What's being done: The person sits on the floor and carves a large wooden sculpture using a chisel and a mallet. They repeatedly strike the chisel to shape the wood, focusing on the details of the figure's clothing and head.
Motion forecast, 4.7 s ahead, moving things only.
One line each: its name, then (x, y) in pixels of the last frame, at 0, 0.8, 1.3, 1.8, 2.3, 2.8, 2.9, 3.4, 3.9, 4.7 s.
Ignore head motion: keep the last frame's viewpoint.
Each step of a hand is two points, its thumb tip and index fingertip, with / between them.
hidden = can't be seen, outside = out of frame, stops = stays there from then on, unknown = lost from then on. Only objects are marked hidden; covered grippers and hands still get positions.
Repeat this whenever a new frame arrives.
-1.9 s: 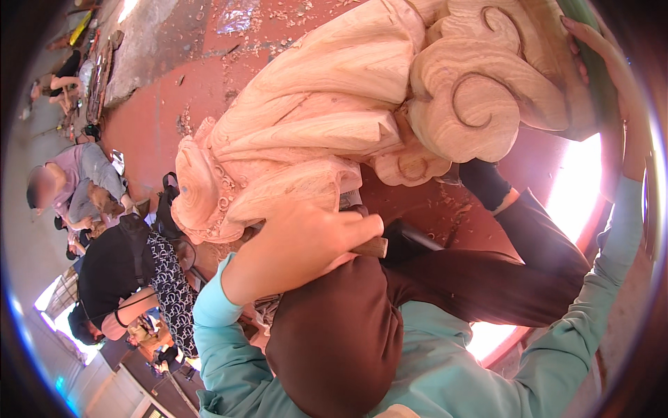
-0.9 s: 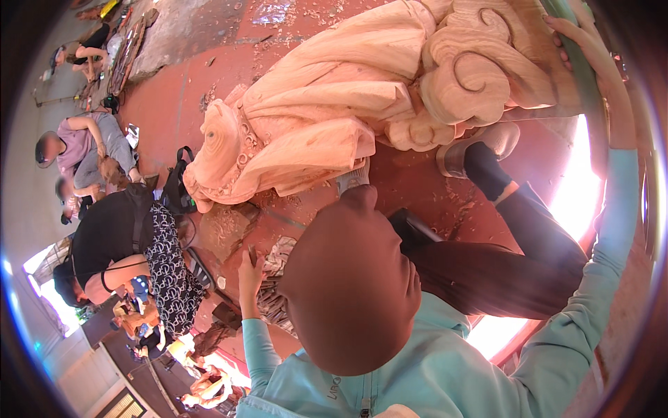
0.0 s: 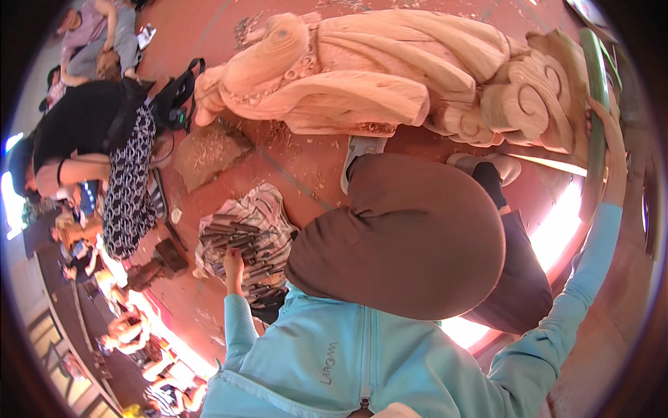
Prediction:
green wooden mallet: (598, 110) (591, 131) (594, 115) (598, 112) (597, 106) (597, 104) (596, 103) (600, 99) (608, 128) (592, 129)
wood-handled chisel: (234, 251) (247, 257) hidden hidden hidden hidden hidden hidden hidden hidden
wood-handled chisel with flared blade: hidden hidden hidden hidden hidden hidden hidden (269, 260) (258, 245) (395, 57)
left hand: (238, 251)/(239, 250) (251, 253)/(247, 254) (268, 267)/(271, 271) (274, 278)/(275, 282) (279, 273)/(282, 274) (283, 271)/(285, 270) (284, 271)/(285, 270) (271, 247)/(279, 254) (257, 234)/(258, 234) (383, 15)/(373, 22)
right hand: (591, 100)/(590, 93) (581, 118)/(575, 89) (592, 124)/(584, 96) (598, 120)/(588, 99) (596, 126)/(588, 97) (596, 131)/(587, 98) (596, 130)/(586, 98) (597, 130)/(591, 97) (601, 114)/(599, 102) (588, 99)/(592, 84)

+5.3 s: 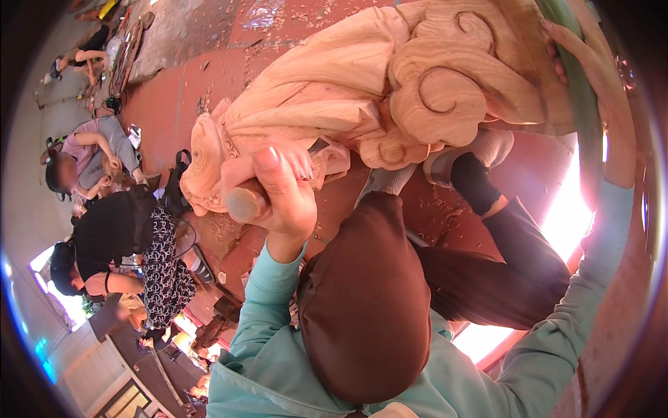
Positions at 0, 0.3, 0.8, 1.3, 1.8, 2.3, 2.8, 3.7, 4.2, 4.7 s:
green wooden mallet: (580, 84) (570, 65) (519, 293) (539, 336) (517, 343) (469, 275) (548, 307) (498, 319) (526, 301) (566, 333)
wood-handled chisel with flared blade: (267, 183) (320, 202) (362, 210) (350, 211) (342, 213) (362, 213) (362, 206) (344, 207) (354, 208) (366, 202)
left hand: (268, 155)/(266, 161) (347, 174)/(336, 196) (411, 199)/(375, 216) (397, 197)/(362, 212) (382, 200)/(354, 215) (406, 206)/(371, 225) (413, 191)/(375, 212) (384, 191)/(354, 215) (399, 204)/(362, 224) (411, 183)/(374, 213)
right hand: (545, 30)/(545, 13) (541, 39)/(544, 12) (528, 226)/(546, 220) (519, 242)/(533, 239) (513, 248)/(532, 232) (510, 219)/(516, 222) (524, 244)/(536, 236) (509, 264)/(532, 226) (558, 242)/(564, 223) (523, 233)/(540, 226)

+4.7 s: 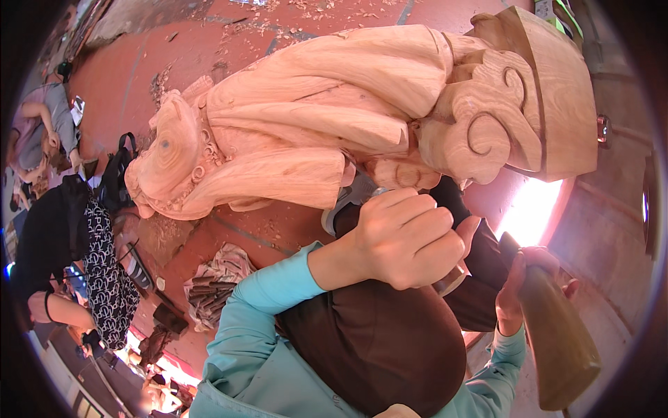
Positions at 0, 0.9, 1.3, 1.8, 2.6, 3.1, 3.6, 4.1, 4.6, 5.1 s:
green wooden mallet: (553, 329) (515, 322) (535, 284) (551, 231) (580, 178) (590, 187) (572, 191) (566, 180) (561, 205) (558, 246)
wood-handled chisel with flared blade: (409, 232) (405, 230) (424, 237) (427, 152) (428, 145) (428, 142) (434, 163) (427, 158) (447, 216) (409, 221)
left hand: (454, 217)/(423, 245) (446, 221)/(418, 248) (474, 260)/(467, 267) (494, 170)/(506, 136) (499, 149)/(497, 115) (489, 147)/(490, 119) (499, 165)/(508, 144) (487, 159)/(494, 134) (496, 238)/(521, 240) (480, 240)/(423, 246)
right hand: (515, 258)/(532, 254) (494, 253)/(513, 243) (499, 239)/(518, 232) (504, 225)/(509, 229) (531, 195)/(544, 183) (530, 205)/(555, 173) (521, 204)/(538, 197) (525, 208)/(551, 181) (501, 223)/(512, 213) (504, 242)/(514, 235)

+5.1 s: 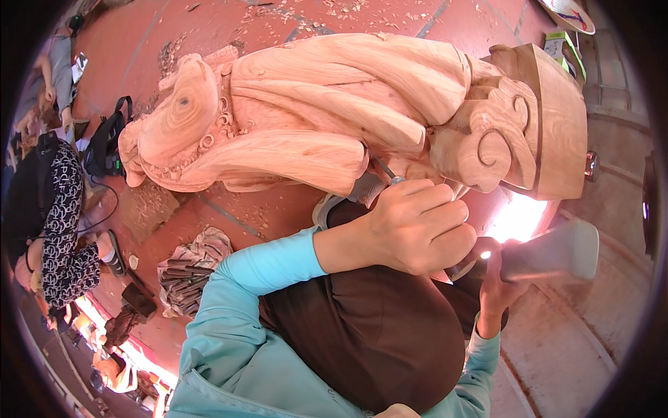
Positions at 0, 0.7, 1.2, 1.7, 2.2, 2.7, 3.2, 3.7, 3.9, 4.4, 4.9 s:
green wooden mallet: (543, 256) (493, 271) (533, 325) (477, 289) (514, 325) (478, 289) (532, 271) (536, 246) (536, 239) (551, 228) (543, 217)
wood-handled chisel with flared blade: (423, 214) (416, 219) (418, 217) (416, 220) (420, 218) (406, 223) (454, 220) (456, 200) (451, 184) (448, 178) (446, 176)
left hand: (484, 237)/(436, 237) (458, 250)/(434, 248) (463, 223)/(437, 234) (453, 248)/(433, 251) (468, 221)/(431, 239) (451, 235)/(419, 249) (482, 256)/(482, 251) (499, 219)/(502, 210) (497, 206)/(495, 196) (501, 200)/(495, 188) (493, 193)/(494, 186)
right hand: (493, 250)/(503, 244) (491, 248)/(506, 238) (505, 255)/(509, 257) (472, 255)/(511, 245) (500, 249)/(507, 244) (482, 250)/(498, 240) (489, 256)/(505, 244) (497, 233)/(499, 236) (496, 228)/(495, 233) (506, 216)/(512, 217) (502, 216)/(519, 208)

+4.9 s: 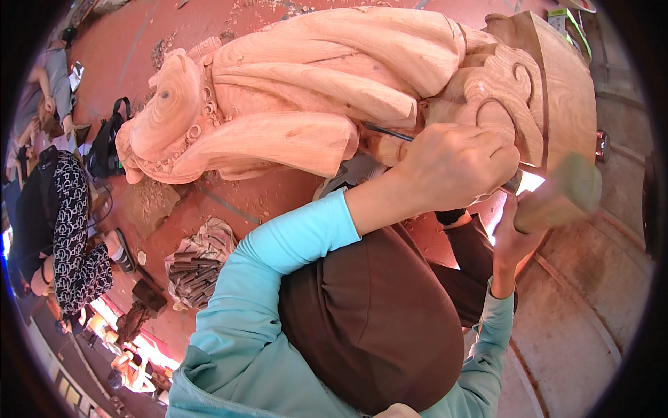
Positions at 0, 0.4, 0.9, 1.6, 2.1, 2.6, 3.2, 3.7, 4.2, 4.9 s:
green wooden mallet: (553, 199) (554, 212) (542, 198) (565, 228) (529, 182) (564, 221) (565, 213) (555, 207) (542, 239) (531, 175)
wood-handled chisel with flared blade: (443, 153) (437, 153) (435, 156) (438, 154) (433, 143) (438, 155) (434, 141) (456, 182) (407, 197) (426, 68)
left hand: (495, 171)/(496, 162) (488, 170)/(489, 160) (489, 167)/(484, 162) (488, 171)/(487, 166) (491, 159)/(487, 149) (492, 173)/(494, 161) (489, 151)/(491, 141) (503, 204)/(511, 200) (463, 206)/(426, 210) outside/(416, 49)
right hand: (509, 197)/(527, 188) (504, 195)/(508, 199) (511, 202)/(526, 191) (523, 201)/(522, 212) (509, 197)/(523, 192) (515, 197)/(517, 206) (510, 198)/(539, 179) (507, 207)/(513, 205) (496, 219)/(499, 228) (512, 215)/(554, 182)

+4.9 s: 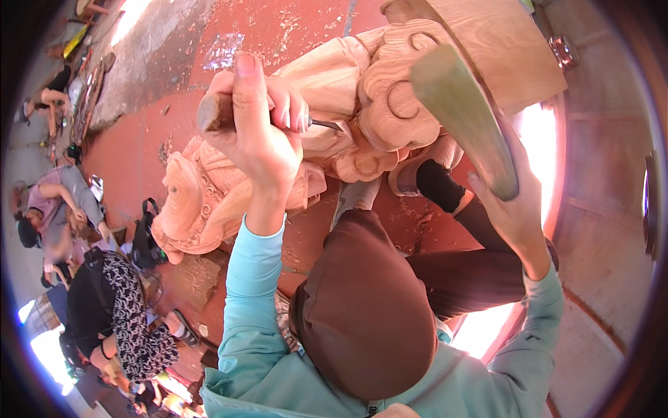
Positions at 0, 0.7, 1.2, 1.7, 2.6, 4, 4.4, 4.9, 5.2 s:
green wooden mallet: (472, 123) (527, 52) (454, 50) (580, 68) (486, 75) (502, 68) (550, 96) (504, 51) (500, 70)
wood-handled chisel with flared blade: (266, 118) (302, 99) (305, 92) (319, 88) (332, 83) (300, 99) (344, 88) (341, 88) (348, 88)
left hand: (245, 59)/(262, 108) (326, 48)/(313, 90) (330, 39)/(323, 75) (353, 36)/(338, 73) (361, 38)/(344, 71) (322, 46)/(310, 89) (380, 46)/(358, 83) stops
right hand: (477, 170)/(497, 115) (490, 76)/outside (476, 60)/outside unknown

